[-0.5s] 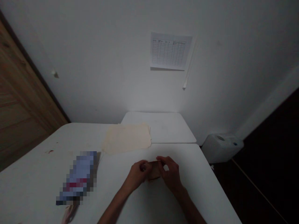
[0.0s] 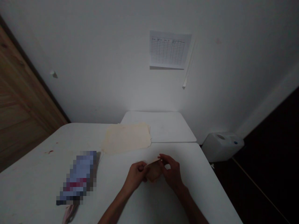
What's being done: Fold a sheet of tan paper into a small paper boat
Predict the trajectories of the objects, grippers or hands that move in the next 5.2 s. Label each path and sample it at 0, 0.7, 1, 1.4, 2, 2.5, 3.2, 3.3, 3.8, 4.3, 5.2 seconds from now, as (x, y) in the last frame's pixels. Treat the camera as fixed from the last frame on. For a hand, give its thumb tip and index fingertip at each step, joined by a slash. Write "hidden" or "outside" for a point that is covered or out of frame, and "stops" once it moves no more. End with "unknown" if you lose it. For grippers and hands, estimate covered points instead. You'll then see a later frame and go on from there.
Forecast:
folded tan paper boat: (154, 171) (152, 170) (153, 171) (153, 173) (153, 169) (153, 166) (153, 164) (153, 165) (154, 169) stops
left hand: (151, 167)/(149, 172) (150, 167)/(148, 169) (150, 168)/(149, 172) (151, 169)/(149, 175) (150, 164)/(149, 160) (153, 168)/(149, 159) (143, 166)/(148, 161) (143, 166)/(148, 161) (145, 170)/(153, 161) (147, 170)/(151, 164) (148, 169)/(151, 171)
right hand: (160, 161)/(159, 156) (158, 164)/(156, 159) (156, 170)/(156, 162) (156, 168)/(154, 161) (159, 165)/(159, 162) (159, 168)/(159, 162) (165, 160)/(162, 157) (165, 162)/(162, 159) (163, 166)/(157, 161) (161, 164)/(158, 164) (160, 165)/(157, 167)

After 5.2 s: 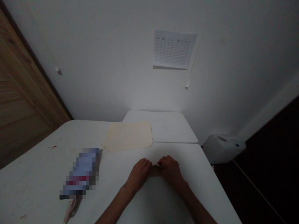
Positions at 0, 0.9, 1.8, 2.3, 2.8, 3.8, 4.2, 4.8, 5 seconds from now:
left hand: (149, 168)/(152, 170) (148, 176)/(155, 170) (153, 168)/(155, 168) (157, 167)/(157, 175) (154, 167)/(155, 172) (157, 173)/(161, 173) (156, 173)/(159, 173) (150, 176)/(155, 174) (145, 178)/(151, 175)
right hand: (161, 165)/(158, 167) (167, 175)/(159, 169) (162, 167)/(163, 166) (158, 168)/(157, 169) (159, 167)/(159, 169) (162, 164)/(161, 166) (169, 169)/(166, 168) (173, 173)/(171, 173) (172, 172)/(172, 174)

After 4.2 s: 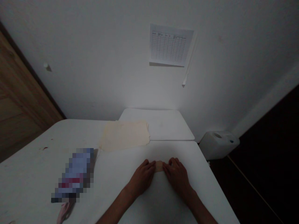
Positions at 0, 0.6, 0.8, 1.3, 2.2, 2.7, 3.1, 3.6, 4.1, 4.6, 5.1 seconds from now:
folded tan paper boat: (158, 166) (156, 167) (154, 167) (148, 170) (147, 170) (149, 169) (152, 168) (156, 164) (150, 165) (150, 166) (153, 164)
left hand: (153, 172)/(157, 171) (147, 175)/(153, 173) (142, 177)/(148, 173) (141, 178)/(147, 173) (134, 188)/(140, 179) (137, 185)/(141, 178) (141, 181)/(141, 180) (149, 165)/(152, 166) (150, 162)/(152, 163) (148, 161)/(152, 166) (153, 165)/(154, 164)
right hand: (166, 167)/(164, 166) (170, 171)/(169, 171) (170, 169)/(169, 172) (152, 169)/(146, 168) (154, 169)/(147, 165) (161, 168)/(154, 164) (167, 167)/(161, 162) (166, 162)/(166, 153) (155, 157)/(153, 154) (154, 162)/(153, 159) (158, 160)/(156, 161)

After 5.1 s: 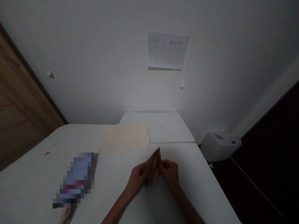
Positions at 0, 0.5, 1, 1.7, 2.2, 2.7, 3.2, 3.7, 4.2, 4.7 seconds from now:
left hand: (153, 168)/(154, 167) (154, 171)/(152, 176) (152, 172)/(152, 178) (148, 166)/(148, 164) (149, 166)/(148, 165) (146, 169)/(146, 164) (142, 167)/(143, 161) (141, 165)/(141, 161) (140, 167)/(140, 172) (140, 167)/(139, 174)
right hand: (158, 163)/(156, 164) (159, 163)/(159, 155) (163, 161)/(164, 151) (168, 155)/(166, 156) (166, 156)/(164, 156) (165, 160)/(163, 162) (166, 159)/(163, 161) (163, 162)/(161, 163) (164, 163)/(161, 162) (162, 163)/(162, 166)

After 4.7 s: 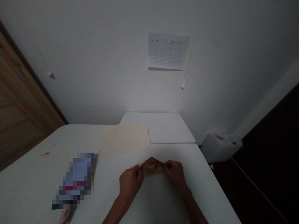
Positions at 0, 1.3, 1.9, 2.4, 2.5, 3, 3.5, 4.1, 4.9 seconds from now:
folded tan paper boat: (152, 166) (151, 177) (151, 176) (149, 175) (150, 174) (150, 174) (149, 179) (144, 172) (144, 164)
left hand: (141, 167)/(139, 175) (149, 168)/(148, 169) (148, 167)/(150, 175) (148, 166)/(147, 177) (148, 166)/(149, 175) (147, 166)/(149, 171) (145, 164)/(145, 158) (136, 160)/(136, 160) (144, 163)/(142, 170)
right hand: (163, 164)/(162, 167) (162, 163)/(160, 167) (155, 167)/(153, 171) (155, 169)/(154, 170) (155, 169)/(154, 171) (155, 169)/(154, 171) (154, 175)/(152, 176) (152, 179)/(151, 171) (151, 178)/(149, 180)

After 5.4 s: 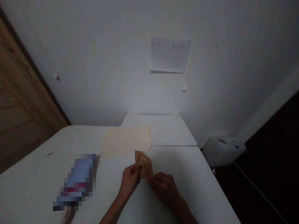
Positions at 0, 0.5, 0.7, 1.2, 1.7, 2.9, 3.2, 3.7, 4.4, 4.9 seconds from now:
folded tan paper boat: (144, 166) (144, 166) (144, 168) (143, 167) (166, 152) (182, 151) stops
left hand: (143, 165)/(141, 174) (141, 164)/(140, 175) (140, 163)/(139, 171) (137, 162)/(137, 173) (136, 162)/(137, 163) (136, 163)/(137, 161) (134, 155)/(134, 151) (132, 151)/(133, 150) (129, 150)/(131, 151) (129, 149)/(129, 151)
right hand: (150, 182)/(149, 185) (151, 182)/(148, 184) (151, 183)/(149, 186) (152, 182)/(149, 183) (171, 163)/(169, 164) (182, 163)/(181, 161) (167, 171)/(164, 172) stops

